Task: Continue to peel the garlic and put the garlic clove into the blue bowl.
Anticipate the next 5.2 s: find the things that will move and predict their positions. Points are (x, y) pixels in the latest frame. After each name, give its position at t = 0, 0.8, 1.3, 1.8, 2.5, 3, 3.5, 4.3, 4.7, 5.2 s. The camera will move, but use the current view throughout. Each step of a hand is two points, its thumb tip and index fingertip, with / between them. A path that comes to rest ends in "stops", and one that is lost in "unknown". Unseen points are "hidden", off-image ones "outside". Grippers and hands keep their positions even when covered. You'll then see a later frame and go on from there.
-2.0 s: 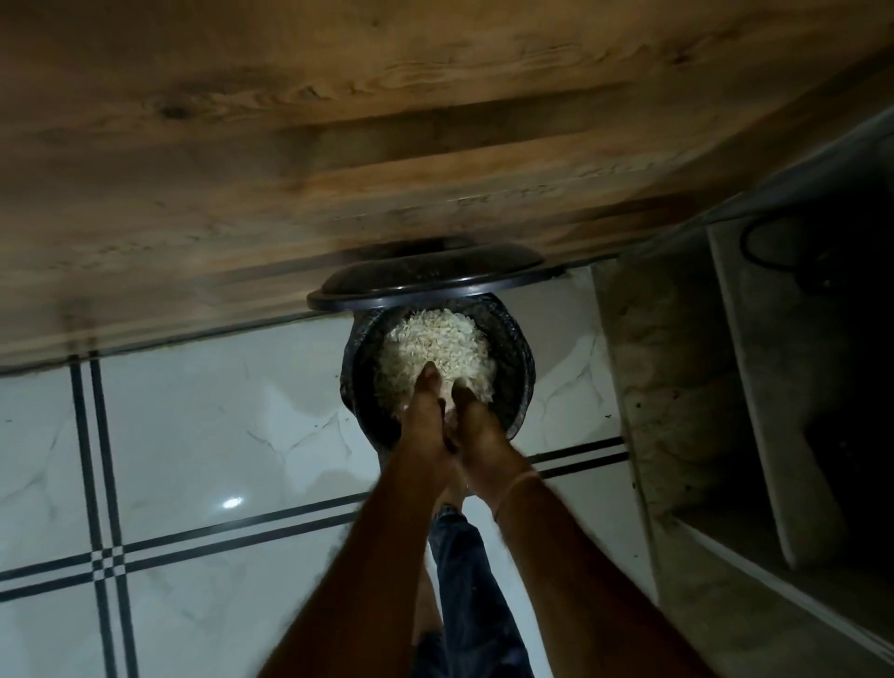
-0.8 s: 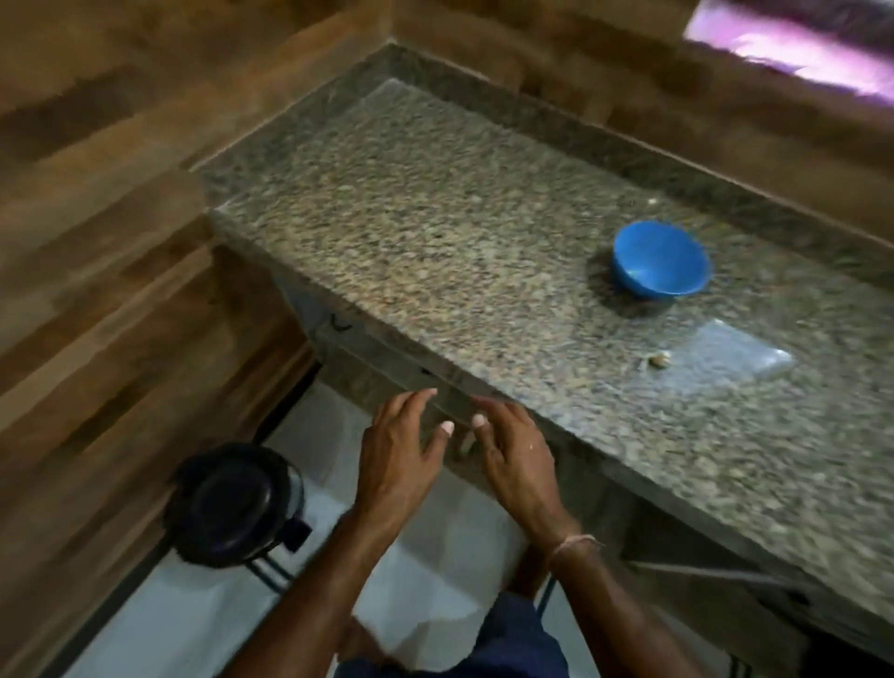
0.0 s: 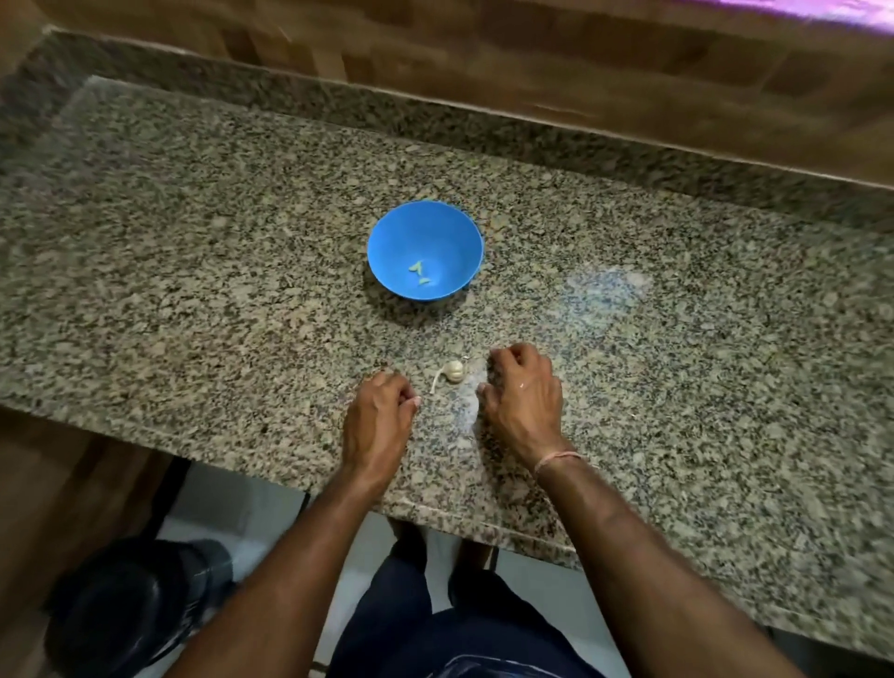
garlic bulb with stem: (454, 370) (459, 376) (484, 345) (506, 368) (508, 393) (466, 366) (459, 368) stops
small garlic clove: hidden hidden hidden hidden hidden (513, 410) (505, 419) (495, 415) stops
left hand: (413, 400)/(411, 404) (460, 384)/(466, 358) (480, 358)/(490, 333) (498, 375)/(509, 345) (508, 400)/(511, 375) (472, 373)/(467, 361) (469, 433)/(454, 404) (487, 404)/(490, 411) (489, 405)/(490, 420) (489, 404)/(491, 422)
right hand: (482, 385)/(496, 355) (488, 386)/(494, 361) (497, 362)/(502, 340) (513, 375)/(522, 360) (507, 393)/(519, 389) (513, 405)/(522, 411) (507, 416)/(510, 418) (500, 421)/(497, 419) (500, 413)/(505, 435) (502, 412)/(497, 440)

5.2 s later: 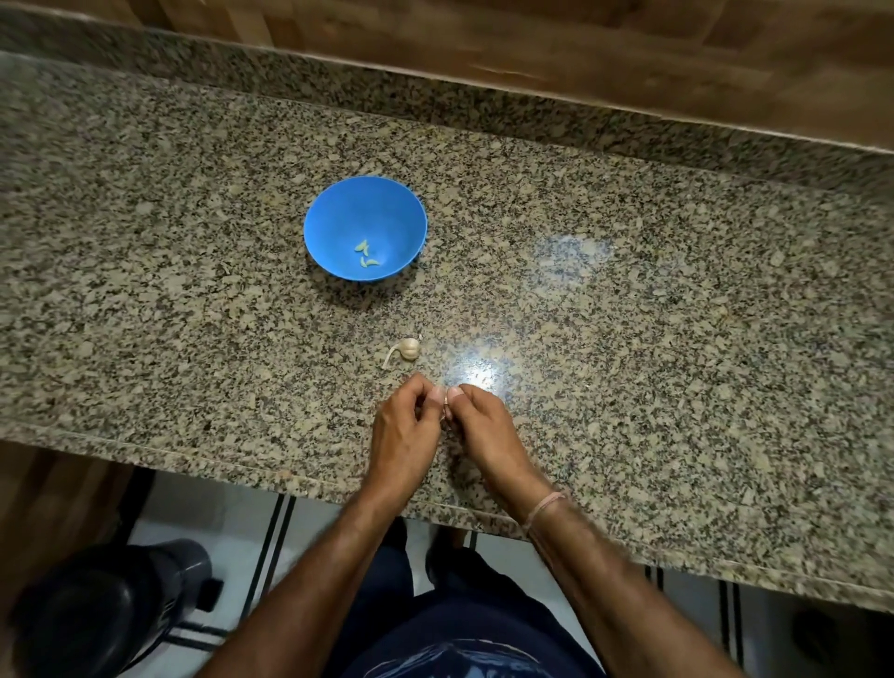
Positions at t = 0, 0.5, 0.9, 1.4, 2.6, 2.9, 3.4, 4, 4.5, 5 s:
left hand: (438, 384)/(441, 402) (440, 382)/(457, 398) (438, 382)/(443, 403) (424, 372)/(432, 388) (427, 376)/(435, 401) (430, 378)/(441, 406) (430, 372)/(441, 396) (431, 378)/(444, 405) (433, 379)/(440, 401) (435, 388)/(448, 396)
right hand: (452, 391)/(448, 419) (454, 384)/(456, 412) (451, 388)/(451, 416) (450, 394)/(443, 398) (444, 387)/(444, 387) (447, 385)/(449, 393) (450, 380)/(450, 391) (451, 390)/(448, 388) (452, 398)/(452, 385) (462, 398)/(463, 384)

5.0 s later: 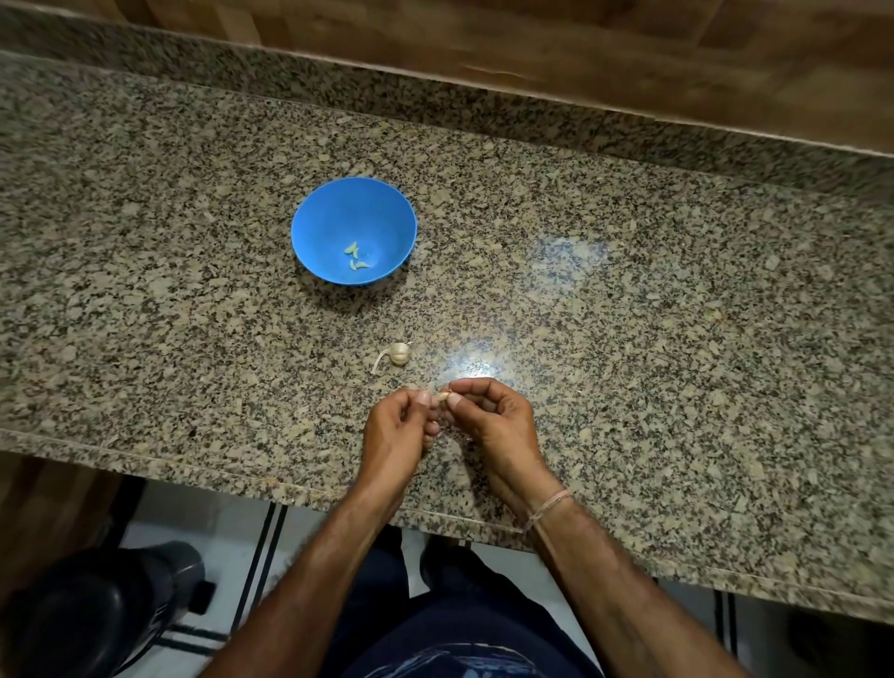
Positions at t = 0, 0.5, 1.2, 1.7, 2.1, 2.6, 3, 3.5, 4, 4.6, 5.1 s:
left hand: (424, 394)/(438, 402) (439, 402)/(437, 400) (421, 402)/(425, 400) (421, 395)/(424, 399) (422, 392)/(425, 396) (425, 386)/(435, 397) (432, 390)/(438, 384) (436, 396)/(437, 400) (430, 388)/(444, 404) (435, 402)/(438, 383) (433, 403)/(434, 402)
right hand: (452, 405)/(452, 390) (450, 402)/(448, 392) (454, 398)/(448, 388) (449, 404)/(445, 396) (436, 404)/(439, 399) (444, 391)/(441, 400) (451, 384)/(452, 408) (452, 383)/(454, 411) (446, 393)/(444, 392) (448, 397)/(446, 391) (443, 408)/(438, 390)

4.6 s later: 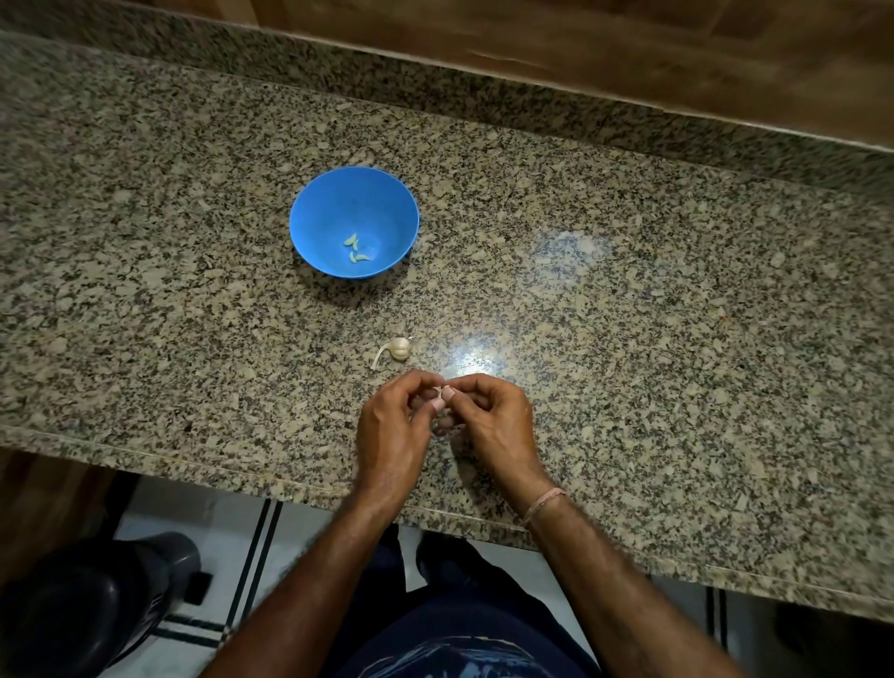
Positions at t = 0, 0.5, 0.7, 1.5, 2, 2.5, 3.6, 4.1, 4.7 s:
small garlic clove: (441, 394) (434, 396) (435, 400) (431, 387) (429, 392) (422, 400) (371, 379) (361, 375) (361, 375)
bits of garlic skin: hidden hidden hidden (410, 384) (410, 384) (410, 384) (410, 384) (410, 384) (460, 379)
left hand: (436, 399)/(439, 380) (434, 400)/(435, 399) (435, 401)/(438, 400) (421, 393)/(417, 406) (420, 389)/(420, 386) (411, 389)/(412, 398) (376, 381)/(366, 374) (436, 412)/(426, 365) (410, 393)/(418, 395)
right hand: (450, 393)/(447, 388) (444, 405)/(439, 387) (443, 407)/(441, 391) (440, 383)/(431, 397) (436, 388)/(430, 400) (430, 399)/(426, 391) (451, 407)/(456, 381) (465, 402)/(466, 375) (454, 417)/(456, 375)

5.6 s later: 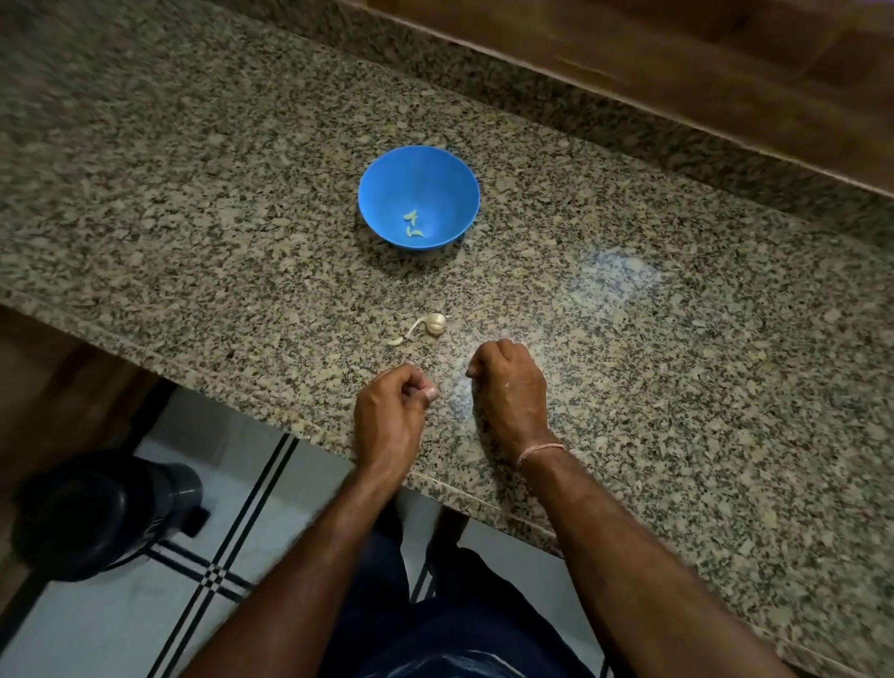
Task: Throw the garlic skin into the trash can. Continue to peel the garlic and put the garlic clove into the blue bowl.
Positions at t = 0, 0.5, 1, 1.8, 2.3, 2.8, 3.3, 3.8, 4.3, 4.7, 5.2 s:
garlic bulb with stem: (434, 324) (434, 324) (434, 324) (434, 324) (434, 324) (434, 324) (434, 324) (434, 324) (434, 324) (434, 324) (451, 299)
small garlic clove: (395, 341) (395, 341) (395, 341) (395, 341) (395, 341) (395, 341) (395, 341) (398, 289) (401, 232) (422, 229) (422, 229)
bits of garlic skin: (469, 373) (266, 434) outside (36, 531) hidden hidden hidden hidden hidden hidden hidden
left hand: (432, 388)/(432, 390) (258, 438)/(251, 445) outside (39, 544)/(42, 551) (67, 515)/(90, 514) outside (127, 433)/(122, 397) (393, 352)/(388, 330) (403, 232)/(399, 235) (443, 299)/(448, 280) (447, 301)/(457, 286)
right hand: (478, 368)/(479, 367) (289, 423)/(280, 440) outside (60, 526)/(54, 526) (52, 512)/(67, 514) outside (129, 424)/(153, 405) (449, 349)/(455, 315) (460, 340)/(469, 306) (457, 339)/(471, 306) (463, 312)/(469, 294)

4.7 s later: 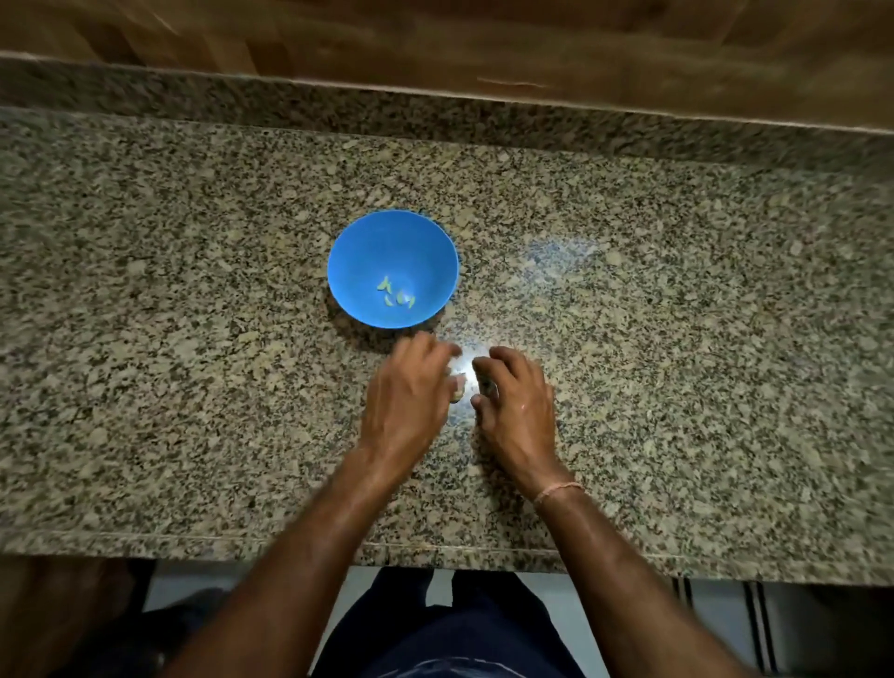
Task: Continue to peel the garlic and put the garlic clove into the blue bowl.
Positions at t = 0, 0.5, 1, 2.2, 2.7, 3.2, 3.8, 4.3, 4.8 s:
garlic bulb with stem: (457, 387) (470, 372) (504, 374) (491, 404) (487, 410) (484, 412) (458, 384) (451, 397) (451, 397)
small garlic clove: hidden hidden hidden hidden hidden hidden (509, 423) (504, 442) (496, 444)
left hand: (457, 370)/(455, 349) (469, 379)/(468, 354) (506, 383)/(511, 348) (500, 407)/(487, 393) (491, 411)/(485, 397) (487, 414)/(483, 401) (459, 391)/(461, 376) (483, 462)/(467, 435) (494, 434)/(495, 442)
right hand: (476, 397)/(479, 359) (490, 385)/(488, 364) (513, 377)/(520, 368) (498, 407)/(506, 398) (496, 411)/(500, 405) (485, 410)/(494, 409) (508, 423)/(516, 421) (510, 434)/(513, 444) (503, 445)/(501, 440)

